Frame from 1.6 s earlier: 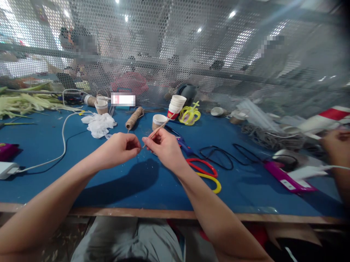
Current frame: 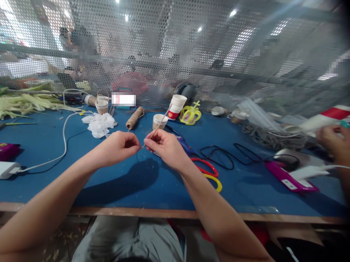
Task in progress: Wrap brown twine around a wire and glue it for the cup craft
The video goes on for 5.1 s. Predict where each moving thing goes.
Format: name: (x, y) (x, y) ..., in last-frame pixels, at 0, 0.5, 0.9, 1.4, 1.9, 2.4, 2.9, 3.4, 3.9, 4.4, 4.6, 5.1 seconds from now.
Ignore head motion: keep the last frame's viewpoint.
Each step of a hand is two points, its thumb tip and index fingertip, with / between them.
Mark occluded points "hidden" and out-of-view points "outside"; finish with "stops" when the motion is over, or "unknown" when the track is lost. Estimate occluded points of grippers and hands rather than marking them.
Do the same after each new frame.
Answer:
twine-wrapped wire: (156, 129) (156, 130) (160, 129) (160, 128) (160, 126) (157, 126) (160, 129) (159, 127) (155, 126) (149, 128) (148, 129) (139, 129)
right hand: (144, 140)/(147, 141) (143, 138)/(148, 142) (143, 138)/(149, 141) (144, 137)/(152, 142) (144, 137)/(154, 143) (142, 137)/(152, 141) (142, 136)/(152, 141) (142, 137)/(152, 141) (137, 141)/(151, 144) (139, 142)/(144, 145) (139, 143)/(145, 147) (143, 137)/(136, 140)

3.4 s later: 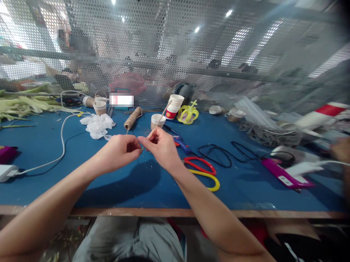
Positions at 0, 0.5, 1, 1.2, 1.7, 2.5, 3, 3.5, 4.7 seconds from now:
twine-wrapped wire: (156, 127) (152, 126) (146, 128) (145, 129) (136, 129) (130, 124) (124, 121) (123, 122) (122, 126)
left hand: (138, 151)/(137, 155) (139, 150)/(134, 154) (139, 150)/(133, 155) (139, 151)/(135, 156) (141, 146)/(135, 151) (140, 137)/(135, 141) (141, 137)/(137, 141) (141, 136)/(135, 133) (142, 137)/(137, 136)
right hand: (139, 137)/(150, 141) (135, 141)/(148, 144) (137, 143)/(142, 145) (137, 144)/(143, 147) (141, 137)/(134, 140) (136, 144)/(136, 138) (141, 140)/(137, 138) (141, 139)/(138, 137) (142, 139)/(140, 138)

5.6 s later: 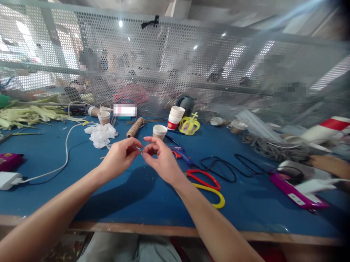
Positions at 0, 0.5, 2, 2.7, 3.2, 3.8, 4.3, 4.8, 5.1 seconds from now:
twine-wrapped wire: (124, 151) (126, 150) (124, 155) (130, 138) (131, 138) (141, 152) (143, 155) stops
red and yellow scissors: (198, 183) (198, 183) hidden (156, 159) (156, 159) (157, 156) stops
left hand: (138, 152)/(142, 149) (141, 150)/(141, 148) (132, 140)/(129, 138) (131, 120)/(129, 118) (134, 121)/(132, 120) (145, 133)/(144, 132) (148, 135)/(145, 135) stops
right hand: (144, 153)/(144, 140) (143, 152)/(144, 149) unknown

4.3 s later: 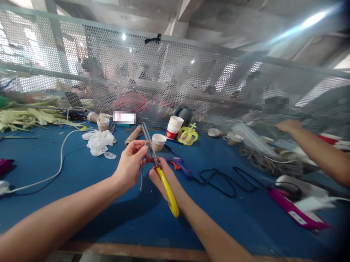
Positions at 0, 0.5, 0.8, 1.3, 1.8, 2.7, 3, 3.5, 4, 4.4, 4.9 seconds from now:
twine-wrapped wire: (142, 166) (144, 166) (145, 166) (145, 166) (125, 164) (123, 173) (123, 172) (131, 179) (132, 176) (127, 176) (121, 169)
red and yellow scissors: (159, 171) (159, 172) (159, 172) (161, 171) (159, 185) (161, 188) stops
blue hot glue gun: (178, 163) (178, 163) (178, 163) (178, 163) (178, 163) (176, 161) (177, 150) (162, 150) (160, 151) (163, 151) (168, 157)
left hand: (148, 146)/(145, 145) (148, 146)/(145, 145) (149, 147)/(145, 146) (150, 147)/(145, 146) (138, 148)/(135, 146) (135, 155)/(133, 153) (136, 156)/(134, 155) (146, 163)/(144, 162) (146, 164)/(144, 163) (143, 162)/(140, 160) (133, 154)/(132, 152)
right hand: (148, 170)/(148, 162) (148, 170)/(148, 162) (148, 170)/(147, 163) (151, 165)/(149, 166) (163, 191)/(158, 176) (181, 165)/(183, 169) (181, 156)/(179, 152) (150, 161)/(157, 162) (147, 163)/(153, 166) (153, 163)/(155, 160) (161, 167)/(162, 170)

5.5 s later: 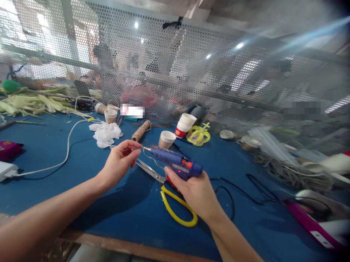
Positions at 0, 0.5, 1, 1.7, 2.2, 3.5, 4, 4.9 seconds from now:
right hand: (166, 169)/(165, 171) (167, 169)/(166, 171) (167, 169)/(167, 171) (168, 168)/(166, 170) (167, 168)/(166, 170) (168, 168)/(167, 170) (170, 166)/(171, 174) (170, 166)/(171, 176)

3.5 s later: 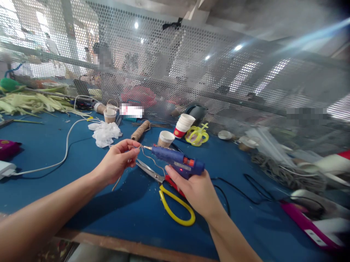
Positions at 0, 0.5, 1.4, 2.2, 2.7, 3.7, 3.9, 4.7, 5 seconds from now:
twine-wrapped wire: (126, 168) (126, 167) (126, 167) (125, 167) (126, 166) (132, 177) (134, 181) (141, 173) (140, 172)
blue hot glue gun: (178, 160) (179, 160) (178, 158) (185, 154) (189, 151) (186, 160) stops
left hand: (141, 149)/(138, 147) (142, 149)/(139, 147) (141, 148)/(138, 146) (140, 149)/(138, 147) (140, 148)/(137, 147) (150, 160)/(146, 156) (153, 163)/(148, 161) (153, 168)/(152, 167) (152, 168)/(152, 168)
right hand: (167, 167)/(166, 169) (169, 166)/(170, 174) (169, 166)/(170, 175) (176, 160)/(174, 163) (184, 150)/(189, 161) (164, 154)/(158, 160) (167, 151)/(154, 161) (165, 158)/(153, 166) (165, 159)/(153, 166)

